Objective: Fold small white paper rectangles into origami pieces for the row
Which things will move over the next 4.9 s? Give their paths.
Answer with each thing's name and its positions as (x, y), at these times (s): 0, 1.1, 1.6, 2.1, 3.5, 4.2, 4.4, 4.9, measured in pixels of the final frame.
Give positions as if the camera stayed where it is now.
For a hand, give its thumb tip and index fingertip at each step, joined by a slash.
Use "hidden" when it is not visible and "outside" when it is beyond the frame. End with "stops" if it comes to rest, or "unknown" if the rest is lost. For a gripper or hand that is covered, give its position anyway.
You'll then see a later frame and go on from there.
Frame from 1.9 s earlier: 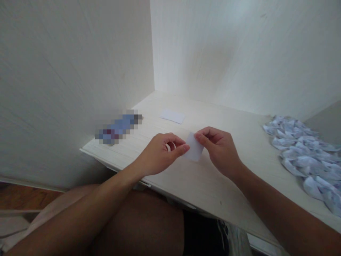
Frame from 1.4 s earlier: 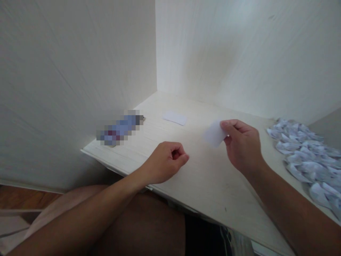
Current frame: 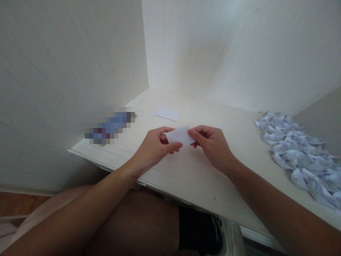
small white paper sheet: (180, 137) (173, 136) (170, 142) (173, 137) (177, 129) (177, 133) stops
left hand: (185, 145)/(180, 134) (185, 143)/(179, 130) (184, 138)/(174, 120) (171, 128)/(164, 112) (175, 138)/(177, 134) (178, 137)/(177, 132) (178, 135)/(175, 132) (179, 134)/(175, 125)
right hand: (186, 129)/(187, 137) (176, 144)/(179, 157) (177, 149)/(181, 162) (177, 146)/(178, 158) (182, 140)/(183, 139) (179, 140)/(184, 144) (179, 139)/(185, 145) (180, 140)/(185, 138)

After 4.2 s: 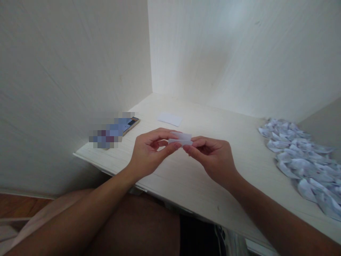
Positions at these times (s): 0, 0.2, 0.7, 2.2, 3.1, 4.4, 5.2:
small white paper sheet: (181, 139) (181, 141) (181, 140) (185, 146) (183, 146) (180, 150) (184, 146)
left hand: (182, 144)/(181, 139) (182, 142)/(179, 139) (182, 141)/(178, 132) (183, 144)/(179, 141) (186, 144)/(177, 139) (177, 146)/(179, 152) (178, 141)/(180, 147)
right hand: (182, 147)/(187, 151) (183, 146)/(189, 151) (183, 147)/(188, 144) (187, 143)/(189, 140) (187, 141)/(187, 147) (182, 148)/(183, 156) (187, 147)/(186, 153)

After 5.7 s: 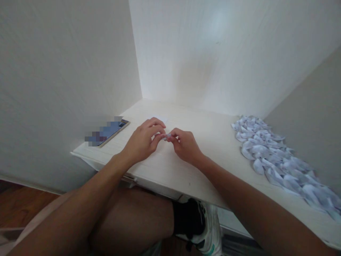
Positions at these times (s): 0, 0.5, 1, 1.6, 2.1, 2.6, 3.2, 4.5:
small white paper sheet: (167, 136) (172, 130) (175, 130) (175, 133) (177, 134) (177, 130) (175, 128) (172, 129)
left hand: (163, 133)/(164, 136) (173, 126)/(171, 129) (174, 126)/(172, 130) (174, 129)/(173, 134) (172, 129)/(173, 135) (173, 125)/(173, 130) (170, 123)/(172, 126) (169, 132)/(171, 123)
right hand: (167, 136)/(167, 140) (168, 132)/(170, 136) (167, 132)/(165, 135) (165, 135)/(166, 140) (163, 135)/(164, 140) (164, 133)/(163, 136) (165, 134)/(163, 138) (173, 124)/(175, 126)

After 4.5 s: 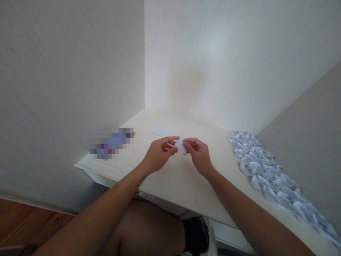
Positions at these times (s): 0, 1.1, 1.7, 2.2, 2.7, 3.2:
small white paper sheet: (181, 146) (177, 145) (176, 150) (171, 161) (171, 163) (167, 164)
left hand: (178, 149)/(179, 139) (178, 147)/(176, 141) (176, 145)/(174, 146) (170, 159)/(172, 156) (170, 158)/(170, 159) (168, 160)/(167, 159)
right hand: (182, 141)/(183, 142) (177, 147)/(179, 145) (178, 143)/(176, 147) (173, 153)/(172, 151) (172, 163)/(169, 162) (173, 166)/(171, 166)

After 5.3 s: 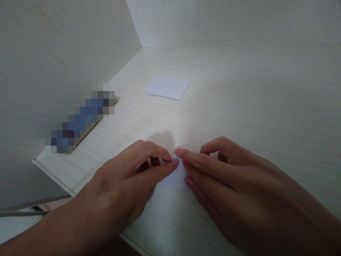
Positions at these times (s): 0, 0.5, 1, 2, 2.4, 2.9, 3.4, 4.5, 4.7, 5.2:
small white paper sheet: (175, 175) (175, 175) (175, 175) (180, 177) (177, 173) (172, 177) (177, 165) (182, 186) (182, 189) (183, 184)
left hand: (162, 169)/(177, 170) (161, 170)/(174, 169) (165, 170)/(175, 171) (171, 193)/(180, 169) (176, 246)/(176, 177) (157, 213)/(167, 177) (173, 167)/(167, 172) (173, 163)/(175, 177) (173, 165)/(172, 182) (170, 173)/(177, 159)
right hand: (192, 174)/(187, 184) (198, 169)/(193, 191) unknown

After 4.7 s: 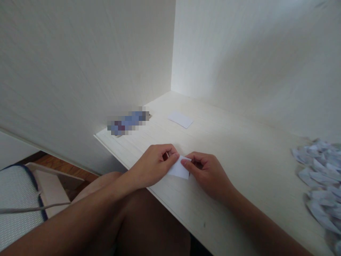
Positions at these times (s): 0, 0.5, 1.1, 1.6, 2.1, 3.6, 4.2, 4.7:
left hand: (179, 155)/(175, 164) (175, 160)/(179, 157) (174, 168)/(177, 166) (172, 165)/(174, 165) (169, 170)/(174, 167) (174, 170)/(174, 169) (175, 188)/(177, 172) (180, 202)/(179, 172)
right hand: (182, 160)/(185, 171) (183, 160)/(183, 169) (184, 162)/(185, 167) (186, 168)/(179, 166) (184, 172)/(178, 170) (182, 171)/(176, 173) (183, 170)/(177, 175) (185, 174)/(174, 167)

